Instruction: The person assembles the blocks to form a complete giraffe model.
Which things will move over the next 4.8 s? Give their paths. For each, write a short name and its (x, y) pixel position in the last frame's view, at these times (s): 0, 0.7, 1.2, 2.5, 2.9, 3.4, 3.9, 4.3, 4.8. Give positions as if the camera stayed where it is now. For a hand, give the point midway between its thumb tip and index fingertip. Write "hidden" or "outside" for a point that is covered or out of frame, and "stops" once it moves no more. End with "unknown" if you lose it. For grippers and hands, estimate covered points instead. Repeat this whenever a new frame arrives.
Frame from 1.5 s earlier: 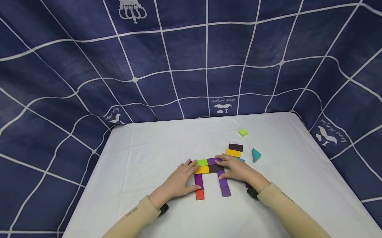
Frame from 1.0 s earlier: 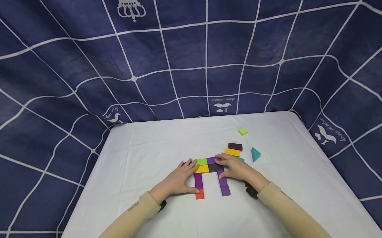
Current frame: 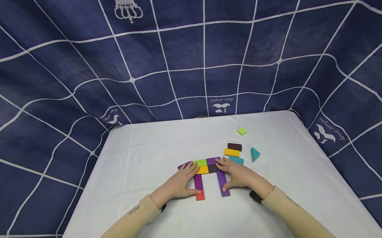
teal rectangular block: (236, 161) (236, 161) (236, 161) (227, 161) (227, 163) stops

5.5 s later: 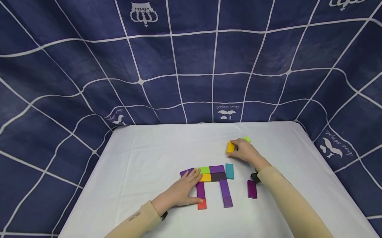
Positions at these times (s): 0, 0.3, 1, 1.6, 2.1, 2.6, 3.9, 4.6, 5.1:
yellow rectangular block: (230, 147) (229, 151) (228, 155) stops
dark brown rectangular block: (238, 151) (238, 151) (238, 151) (238, 151) (238, 151) (238, 151) (244, 151) (235, 142) (231, 143)
right hand: (229, 150) (227, 152) (227, 156) (227, 157) (227, 158) (227, 166) (244, 154) (231, 143) (230, 144)

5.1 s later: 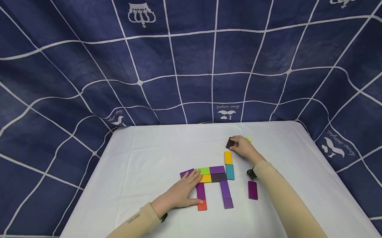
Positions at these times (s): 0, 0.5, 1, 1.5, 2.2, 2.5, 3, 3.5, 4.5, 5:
dark magenta rectangular block: (252, 190) (252, 190) (252, 190) (252, 190) (252, 190) (253, 189) (247, 168) (232, 133) (226, 135) (229, 136)
right hand: (230, 144) (227, 145) (227, 146) (227, 146) (240, 164) (247, 189) (244, 170) (231, 134) (225, 136) (231, 134)

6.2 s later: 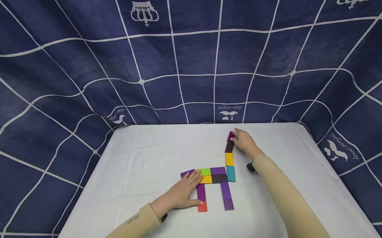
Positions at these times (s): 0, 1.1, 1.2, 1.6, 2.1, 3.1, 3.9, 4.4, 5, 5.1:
right hand: (231, 137) (228, 144) (228, 144) (228, 145) (226, 150) (227, 151) (227, 165) (227, 165) (239, 149) (245, 146)

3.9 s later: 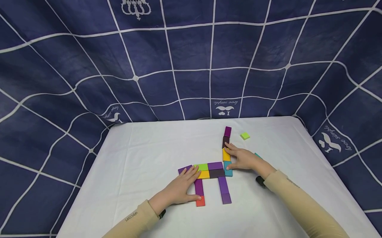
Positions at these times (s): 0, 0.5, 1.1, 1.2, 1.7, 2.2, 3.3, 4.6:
small lime green square block: (245, 136) (245, 136) (245, 136) (244, 135) (242, 130) (235, 124) (229, 125) (229, 124)
right hand: (223, 160) (224, 160) (235, 145) (241, 141) (241, 135) (234, 131) (230, 129) (238, 137)

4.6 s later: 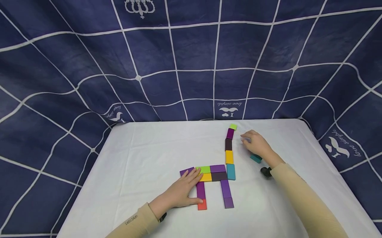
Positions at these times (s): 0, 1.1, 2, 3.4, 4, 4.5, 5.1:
teal triangular block: (256, 158) (256, 158) (258, 168) (241, 132) (239, 131) stops
right hand: (241, 139) (250, 156) (252, 166) (243, 132) stops

